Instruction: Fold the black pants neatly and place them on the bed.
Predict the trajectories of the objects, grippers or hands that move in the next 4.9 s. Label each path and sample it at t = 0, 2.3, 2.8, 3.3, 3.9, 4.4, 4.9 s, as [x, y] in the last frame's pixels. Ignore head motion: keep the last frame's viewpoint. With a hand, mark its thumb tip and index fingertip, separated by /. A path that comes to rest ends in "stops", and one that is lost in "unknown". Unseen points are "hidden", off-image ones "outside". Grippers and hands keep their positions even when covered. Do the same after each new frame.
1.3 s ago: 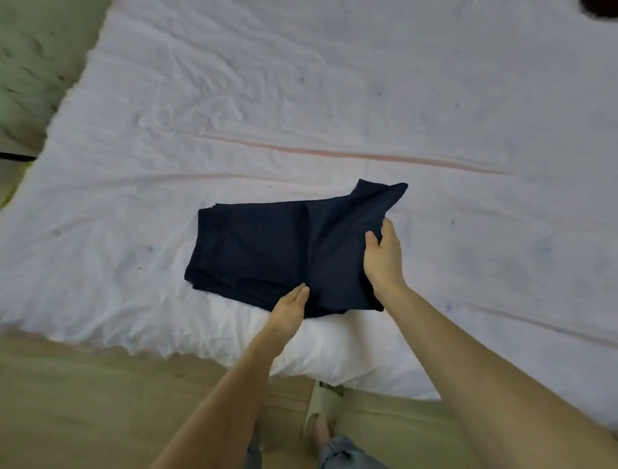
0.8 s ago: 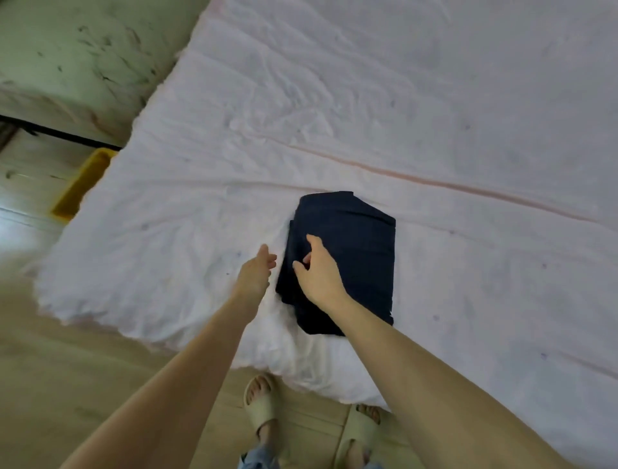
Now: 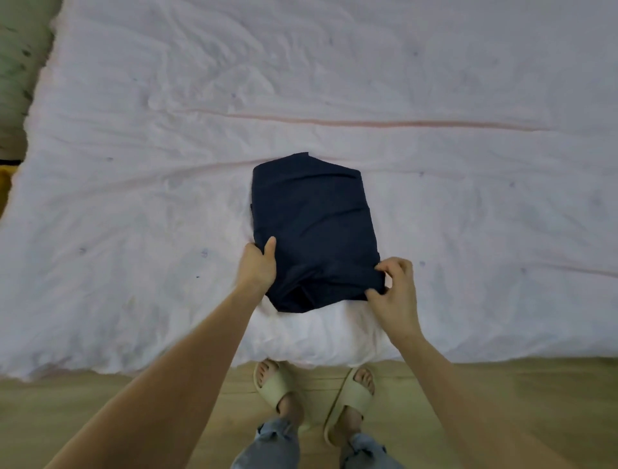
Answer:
dark navy-black pants: [314, 232] [446, 231] outside outside outside outside outside
left hand: [270, 235]/[265, 250] [452, 111]/[414, 136] outside outside outside outside outside
right hand: [370, 291]/[371, 273] outside outside outside outside outside outside

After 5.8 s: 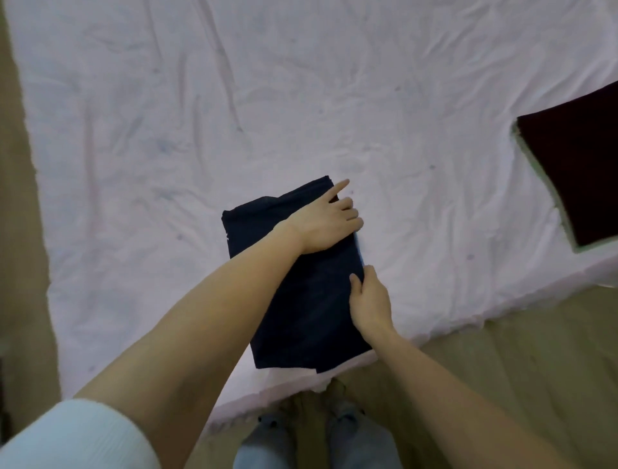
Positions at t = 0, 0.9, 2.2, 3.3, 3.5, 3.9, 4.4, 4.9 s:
dark navy-black pants: [304, 285] [302, 284] [281, 260] outside outside outside hidden hidden
folded floral and blue clothes stack: [315, 262] [315, 262] [260, 324] [605, 111] outside outside hidden hidden
left hand: [345, 223]/[351, 224] [322, 227]/[298, 225] [261, 214]/[237, 230] outside outside unknown
right hand: [355, 271]/[352, 277] [312, 254]/[356, 251] [302, 252]/[323, 279] outside outside unknown

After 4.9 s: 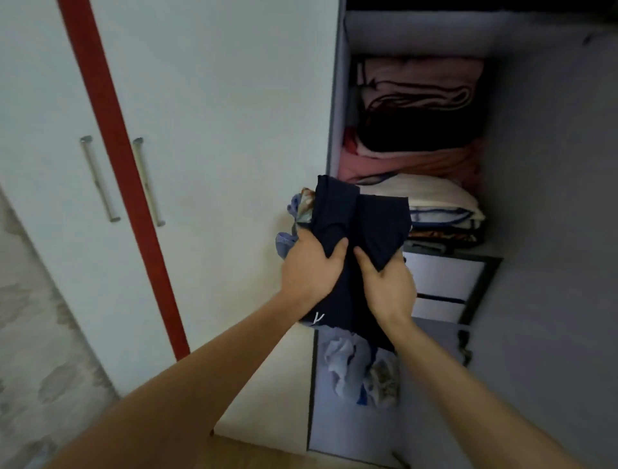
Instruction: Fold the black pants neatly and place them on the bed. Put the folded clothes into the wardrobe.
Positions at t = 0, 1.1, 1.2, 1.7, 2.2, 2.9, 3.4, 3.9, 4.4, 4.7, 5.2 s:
dark navy-black pants: [351, 253] [437, 118] [431, 128] [421, 156] [411, 172] stops
folded floral and blue clothes stack: [297, 218] [418, 181] [413, 191] [409, 208] stops
left hand: [344, 235]/[313, 234] [419, 104]/[398, 114] [412, 118]/[392, 129] [408, 136]/[395, 109] [423, 169]/[406, 157] [470, 203]/[466, 202] outside unknown
right hand: [359, 246]/[377, 248] [453, 99]/[468, 113] [449, 112]/[461, 128] [443, 138]/[451, 101] [426, 168]/[439, 156] [476, 230]/[480, 230] outside unknown

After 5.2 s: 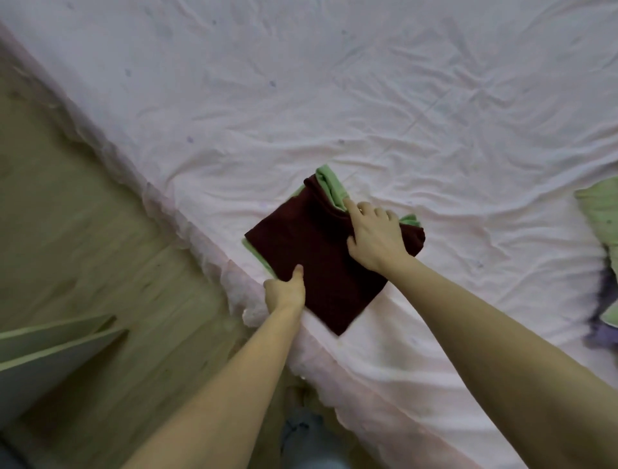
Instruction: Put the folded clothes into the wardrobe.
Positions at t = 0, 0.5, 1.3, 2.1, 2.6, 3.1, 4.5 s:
folded maroon and green clothes stack: [323, 251] [324, 251] [133, 422] hidden hidden hidden hidden
left hand: [298, 264]/[283, 282] [319, 268]/[302, 271] [103, 419]/[64, 325] unknown
right hand: [352, 233]/[348, 199] [362, 247]/[346, 196] [152, 409]/[74, 321] unknown

